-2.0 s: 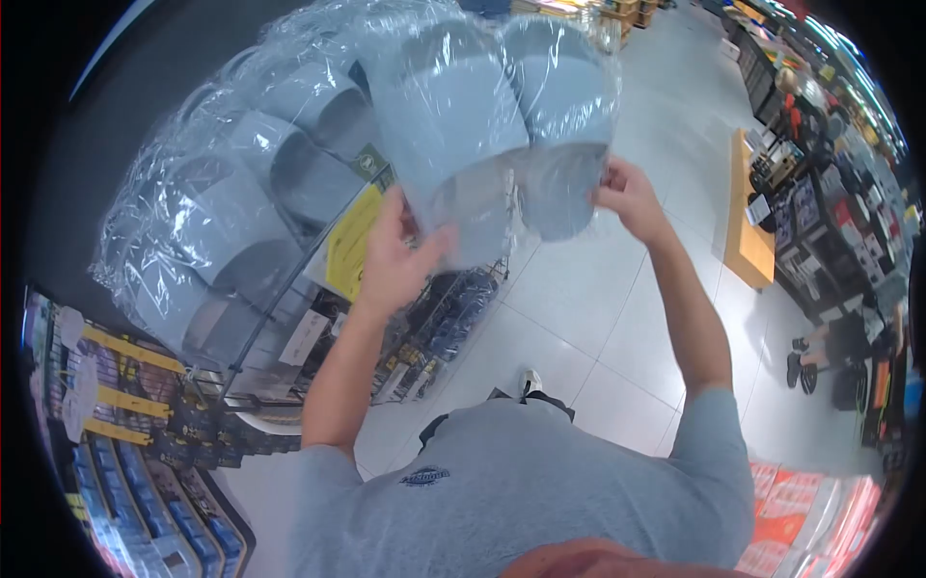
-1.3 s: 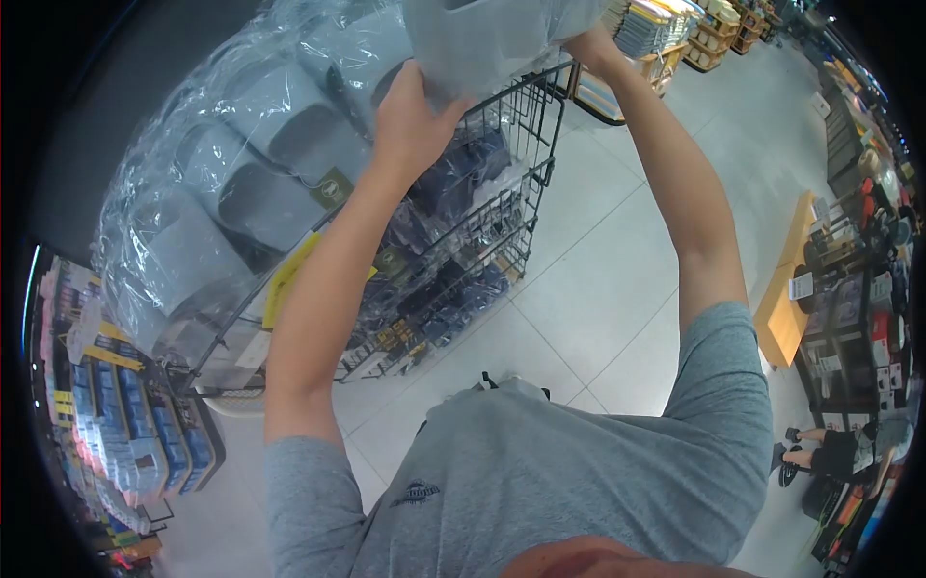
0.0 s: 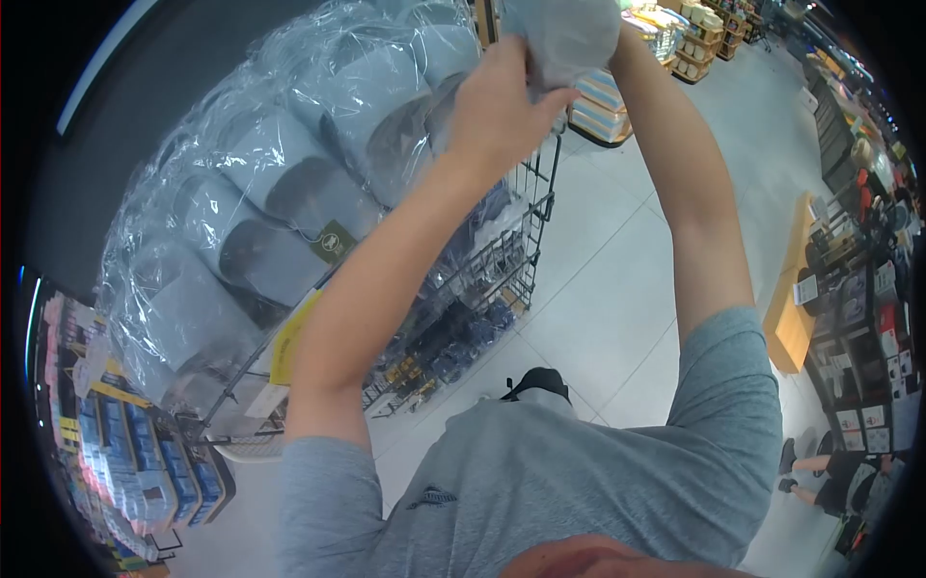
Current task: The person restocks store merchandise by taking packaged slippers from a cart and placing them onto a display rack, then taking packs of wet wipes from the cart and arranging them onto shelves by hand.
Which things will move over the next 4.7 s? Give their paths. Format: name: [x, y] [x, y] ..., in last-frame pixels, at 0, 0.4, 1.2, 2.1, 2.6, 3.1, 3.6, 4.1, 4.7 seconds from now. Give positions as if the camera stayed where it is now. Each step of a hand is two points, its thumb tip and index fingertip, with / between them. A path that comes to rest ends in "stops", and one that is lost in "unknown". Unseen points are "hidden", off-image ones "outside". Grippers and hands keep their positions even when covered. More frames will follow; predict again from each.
plastic-wrapped gray slippers: [564, 35] [546, 19] [477, 71] [520, 36] [520, 36] hidden hidden hidden hidden
left hand: [574, 94]/[530, 65] [587, 64]/[554, 47] [547, 102]/[508, 86] [470, 316]/[454, 320] [307, 561]/[323, 573] outside outside [162, 461]/[166, 462] [172, 461]/[173, 465]
right hand: outside outside [491, 47]/[483, 44] [685, 37]/[628, 22] [442, 445]/[452, 442] [329, 469]/[330, 464] [222, 472]/[226, 469] [246, 465]/[249, 470] [147, 357]/[151, 358]

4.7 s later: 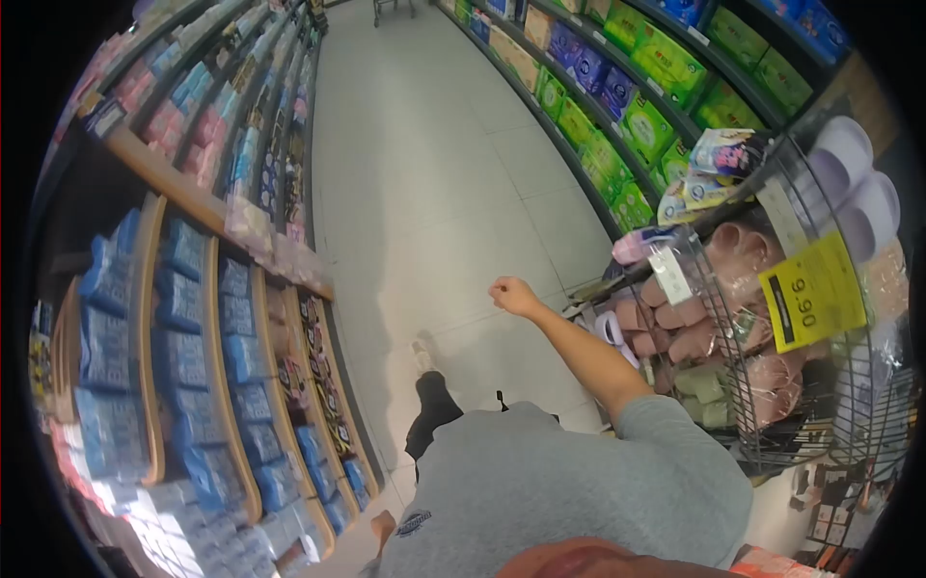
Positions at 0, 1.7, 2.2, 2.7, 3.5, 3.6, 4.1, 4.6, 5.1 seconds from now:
left hand: [390, 502]/[393, 512] [333, 57]/[335, 59] [318, 68]/[319, 71] [324, 47]/[322, 49] [335, 14]/[336, 15] [334, 16]/[335, 17] outside/[343, 2] outside outside
right hand: [494, 294]/[498, 298] [436, 92]/[437, 92] [407, 29]/[410, 32] [396, 16]/[398, 18] outside outside outside outside outside

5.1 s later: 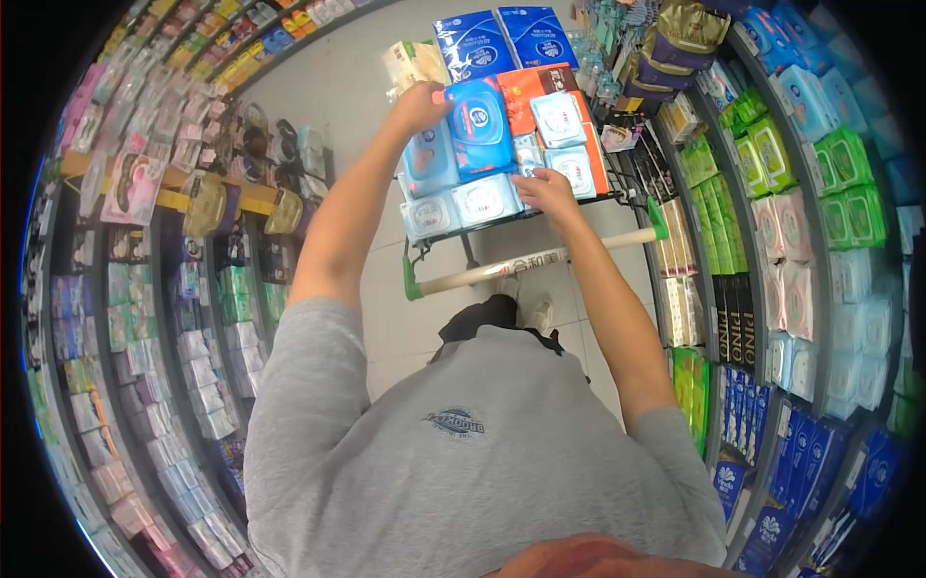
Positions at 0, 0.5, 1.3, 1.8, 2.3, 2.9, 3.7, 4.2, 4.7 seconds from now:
bright blue wet wipes pack: [477, 126] [482, 132] [490, 93] [700, 118] [811, 170] [815, 47] [791, 24] [797, 39] [782, 31]
left hand: [451, 103]/[439, 88] [479, 96]/[467, 87] [495, 49]/[488, 35] [717, 75]/[699, 59] [840, 155]/[827, 118] [808, 18]/[806, 14] [791, 6]/outside [801, 22]/[785, 3] [738, 134]/[728, 142]
right hand: [515, 177]/[531, 172] [486, 155]/[507, 160] [517, 124]/[538, 123] [757, 159]/[757, 151] [842, 220]/[837, 198] [842, 73]/[849, 78] [804, 40]/[820, 44] [811, 52]/[822, 53] [716, 312]/[716, 316]

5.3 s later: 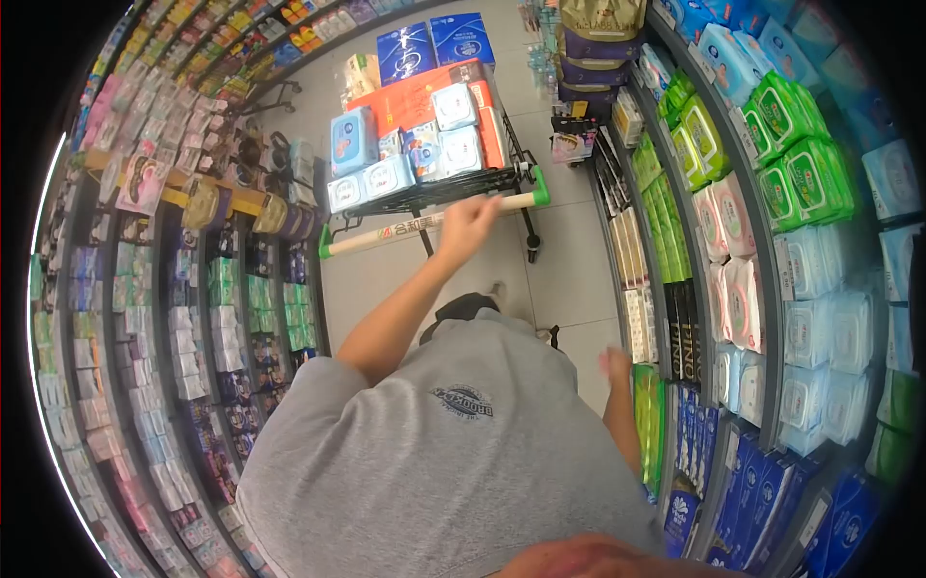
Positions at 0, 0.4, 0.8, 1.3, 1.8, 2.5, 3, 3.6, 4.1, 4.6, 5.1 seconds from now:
light blue baby wipes pack: [352, 140] [352, 140] [352, 140] [350, 141] [354, 141] [339, 112] [444, 129] [655, 216] [717, 208] [788, 125] [765, 17]
left hand: [495, 201]/[484, 222] [434, 184]/[427, 202] [296, 177]/[301, 186] [333, 123]/[337, 123] [340, 121]/[342, 122] [317, 95]/[329, 93] [387, 93]/[415, 96] [621, 166]/[633, 169] [726, 173]/[713, 159] [770, 93]/[790, 66] unknown
right hand: [608, 349]/[604, 354] [568, 233]/[568, 232] [408, 155]/[412, 154] [339, 168]/[360, 146] [349, 168]/[367, 145] [332, 132]/[356, 107] [430, 145]/[462, 149] [687, 249]/[689, 242] [769, 253]/[763, 238] [812, 172]/[844, 174] [773, 43]/[816, 50]

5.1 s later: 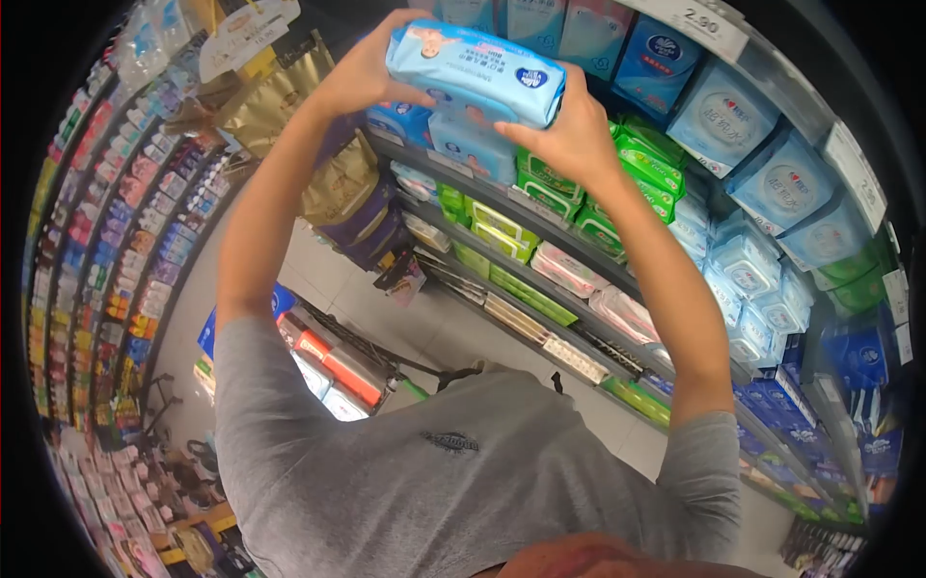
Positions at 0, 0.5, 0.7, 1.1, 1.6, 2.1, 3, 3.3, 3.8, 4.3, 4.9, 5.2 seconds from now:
light blue baby wipes pack: [475, 75] [475, 57] [496, 63] [506, 71] [505, 78] [494, 91] stops
left hand: [431, 97]/[436, 18] [436, 72]/[437, 11] [456, 77]/[458, 18] [467, 84]/[471, 25] [465, 84]/[470, 43] [439, 85]/[438, 54] [296, 268]/[290, 257] [285, 415]/[278, 408] [243, 541]/[236, 536] unknown
right hand: [506, 126]/[554, 70] [508, 97]/[541, 46] [526, 103]/[556, 58] [533, 104]/[556, 68] [526, 101]/[552, 65] [575, 155]/[580, 132] unknown

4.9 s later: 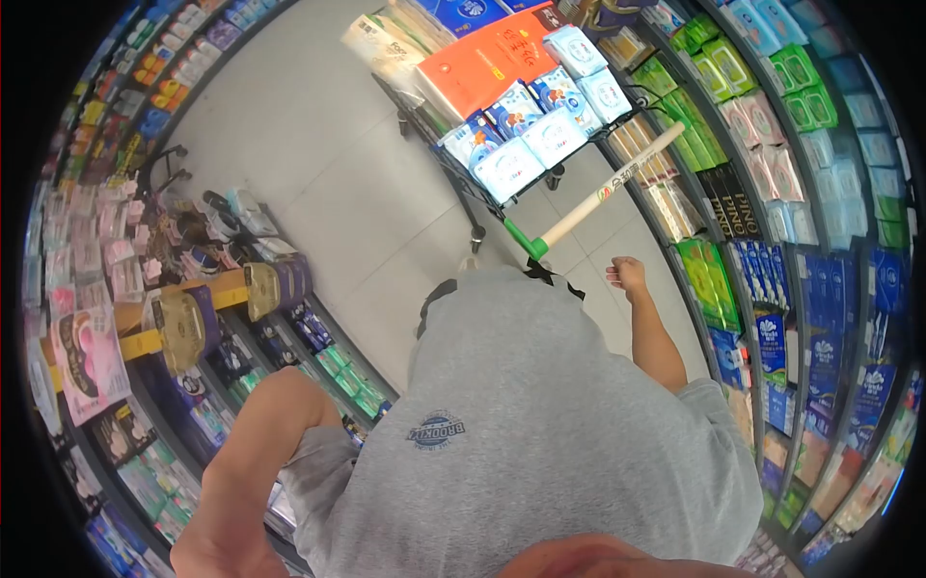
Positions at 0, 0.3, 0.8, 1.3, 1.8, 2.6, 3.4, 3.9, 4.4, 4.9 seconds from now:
small pale blue-white wipes pack: [574, 51] [574, 51] [574, 51] [574, 51] [573, 51] [586, 30] [722, 117] [781, 163] [845, 171] [845, 149]
right hand: [615, 261]/[611, 261] [613, 277]/[611, 277] [652, 231]/[649, 232] [644, 107]/[643, 104] [594, 76]/[609, 54] [606, 50]/[618, 28] [753, 129]/[740, 131] [796, 183]/[802, 178] [850, 191]/[859, 185] [851, 171]/[860, 165]

